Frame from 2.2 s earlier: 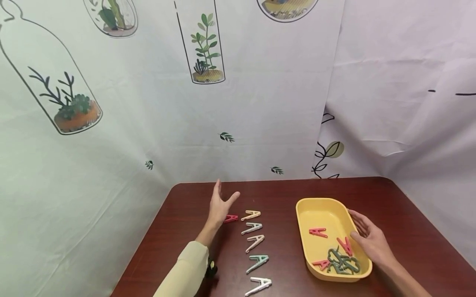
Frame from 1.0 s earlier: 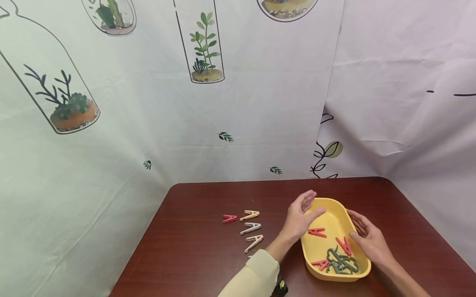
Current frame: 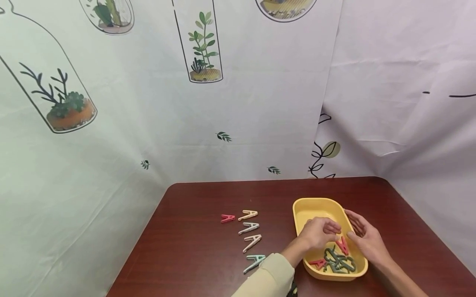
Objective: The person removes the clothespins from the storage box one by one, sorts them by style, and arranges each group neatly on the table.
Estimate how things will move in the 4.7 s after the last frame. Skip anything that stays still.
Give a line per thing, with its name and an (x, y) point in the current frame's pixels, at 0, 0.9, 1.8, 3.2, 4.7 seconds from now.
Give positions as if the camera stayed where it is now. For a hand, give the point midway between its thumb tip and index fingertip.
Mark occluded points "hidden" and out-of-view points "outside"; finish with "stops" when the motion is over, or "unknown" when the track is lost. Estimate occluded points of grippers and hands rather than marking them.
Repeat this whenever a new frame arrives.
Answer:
red clothespin: (343, 246) (342, 246) (343, 245) (325, 216) (233, 215)
left hand: (341, 238) (336, 242) (338, 241) (320, 212) (224, 216)

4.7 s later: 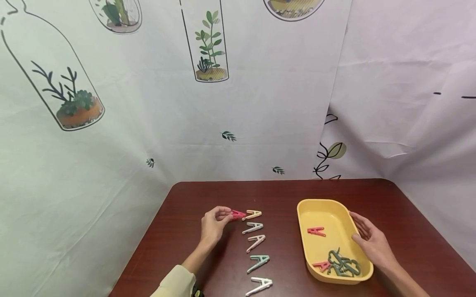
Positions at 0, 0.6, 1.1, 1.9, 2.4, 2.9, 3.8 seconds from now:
red clothespin: (237, 214) (231, 229) stops
left hand: (228, 215) (222, 230) (221, 235) (223, 211) (246, 193) (280, 191) (318, 213)

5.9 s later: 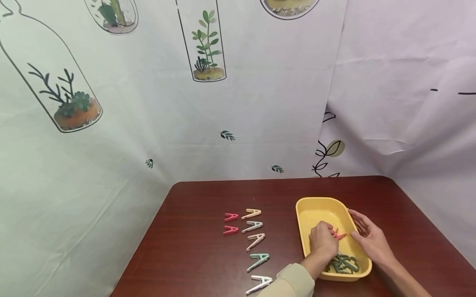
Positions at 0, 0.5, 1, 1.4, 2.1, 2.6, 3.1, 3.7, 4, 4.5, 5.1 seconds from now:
red clothespin: (338, 235) (341, 233) (341, 224) (340, 219) (338, 211) (310, 207) (274, 206) (240, 218) (230, 229) (219, 239) (221, 244)
left hand: (335, 237) (336, 234) (337, 227) (336, 219) (331, 212) (302, 206) (264, 204) (228, 215) (218, 223) (209, 231) (219, 235)

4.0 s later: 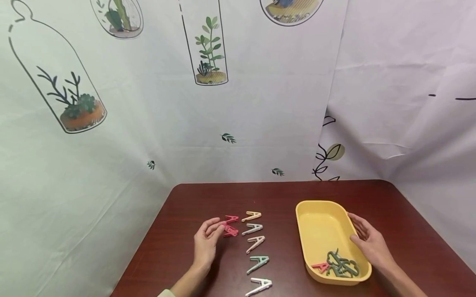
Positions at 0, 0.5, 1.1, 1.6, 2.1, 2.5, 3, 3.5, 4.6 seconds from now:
red clothespin: (230, 230) (219, 240) (221, 246) (226, 248) stops
left hand: (218, 225) (209, 232) (219, 237) (220, 240) (221, 248) (222, 248) (211, 222) (232, 198) (328, 249)

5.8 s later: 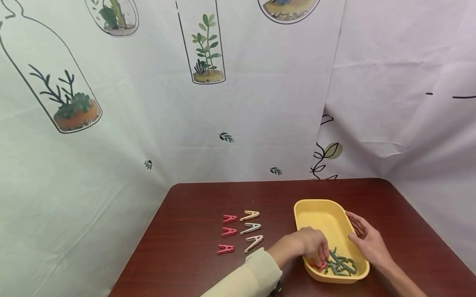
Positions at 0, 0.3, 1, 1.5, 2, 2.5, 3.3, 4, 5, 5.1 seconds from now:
red clothespin: (321, 266) (323, 266) (331, 272) (337, 273) (341, 272) (345, 267) (340, 249) (336, 238) (324, 227) (321, 228)
left hand: (324, 269) (319, 269) (332, 278) (338, 276) (341, 273) (343, 266) (339, 249) (337, 239) (329, 228) (327, 228)

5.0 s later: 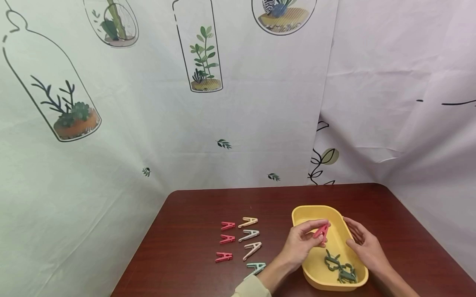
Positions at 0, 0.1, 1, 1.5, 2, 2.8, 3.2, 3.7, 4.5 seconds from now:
red clothespin: (322, 232) (319, 233) (279, 230) (248, 239) (229, 260) (222, 278) stops
left hand: (327, 233) (325, 232) (281, 233) (245, 243) (222, 260) (216, 279) (215, 280) (214, 279) (219, 241)

